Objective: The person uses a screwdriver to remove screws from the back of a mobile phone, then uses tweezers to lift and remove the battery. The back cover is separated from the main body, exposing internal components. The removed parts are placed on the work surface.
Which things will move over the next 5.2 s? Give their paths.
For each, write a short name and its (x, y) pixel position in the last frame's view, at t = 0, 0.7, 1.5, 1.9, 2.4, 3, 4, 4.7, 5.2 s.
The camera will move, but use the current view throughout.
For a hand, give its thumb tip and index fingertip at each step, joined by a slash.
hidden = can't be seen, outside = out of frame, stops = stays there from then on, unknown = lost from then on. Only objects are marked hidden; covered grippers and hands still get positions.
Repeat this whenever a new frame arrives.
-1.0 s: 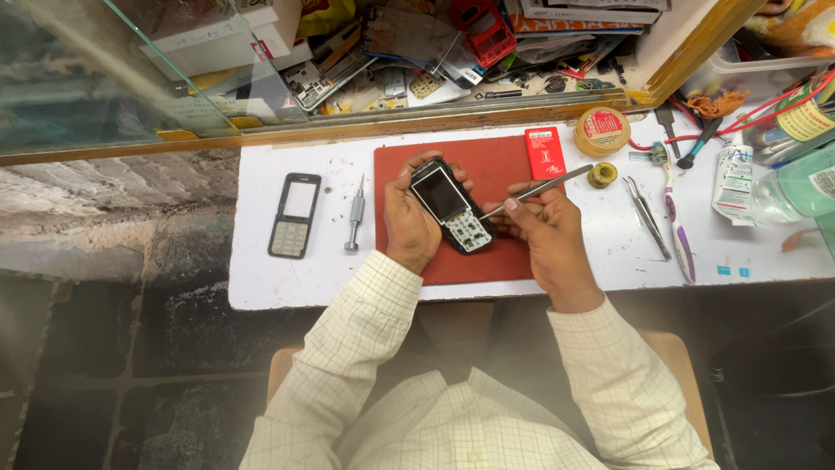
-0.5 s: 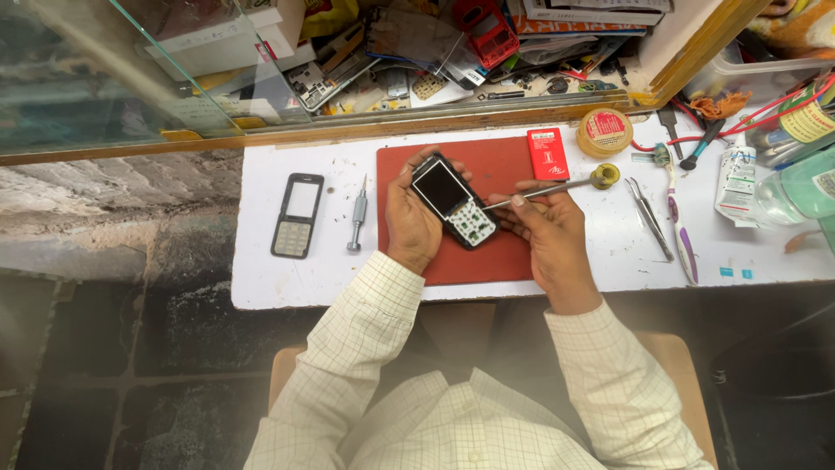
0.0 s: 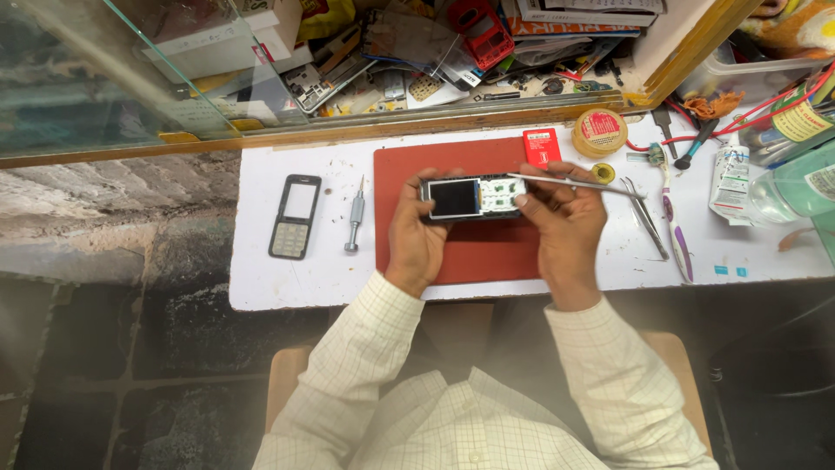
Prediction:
opened black phone body: (472, 197) (491, 205) (483, 192) (482, 196) (462, 192) (454, 195) (458, 197) (452, 195) (481, 204)
long straight metal tweezers: (571, 183) (554, 160) (578, 163) (568, 129) (582, 173) (538, 233) (538, 212) (556, 218) (573, 160)
left hand: (428, 201)/(434, 173) (519, 221)/(484, 179) (520, 203)/(470, 163) (520, 206)/(462, 160) (492, 182)/(446, 166) (450, 169)/(421, 166) (448, 176)/(427, 167) (437, 173)/(410, 154) (454, 190)/(441, 185)
right hand: (520, 200)/(549, 165) (506, 179)/(515, 156) (536, 171)/(546, 148) (538, 148)/(539, 127) (551, 175)/(563, 158) (507, 224)/(516, 210) (504, 211)/(504, 194) (510, 223)/(529, 194) (524, 187)/(539, 150)

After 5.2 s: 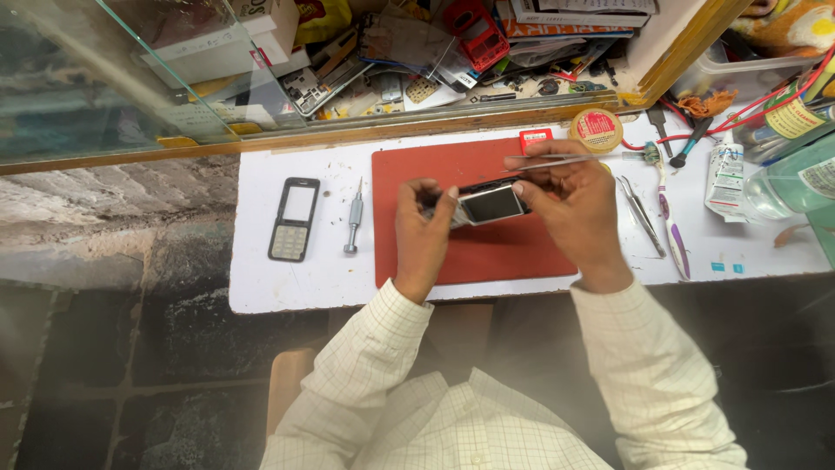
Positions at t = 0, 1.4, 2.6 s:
opened black phone body: (478, 204) (473, 180) (471, 189)
left hand: (451, 190)/(437, 186) (503, 183)/(452, 142) (499, 192)/(454, 147)
right hand: (520, 186)/(533, 150) (521, 166)/(530, 149) (532, 158)/(530, 146)

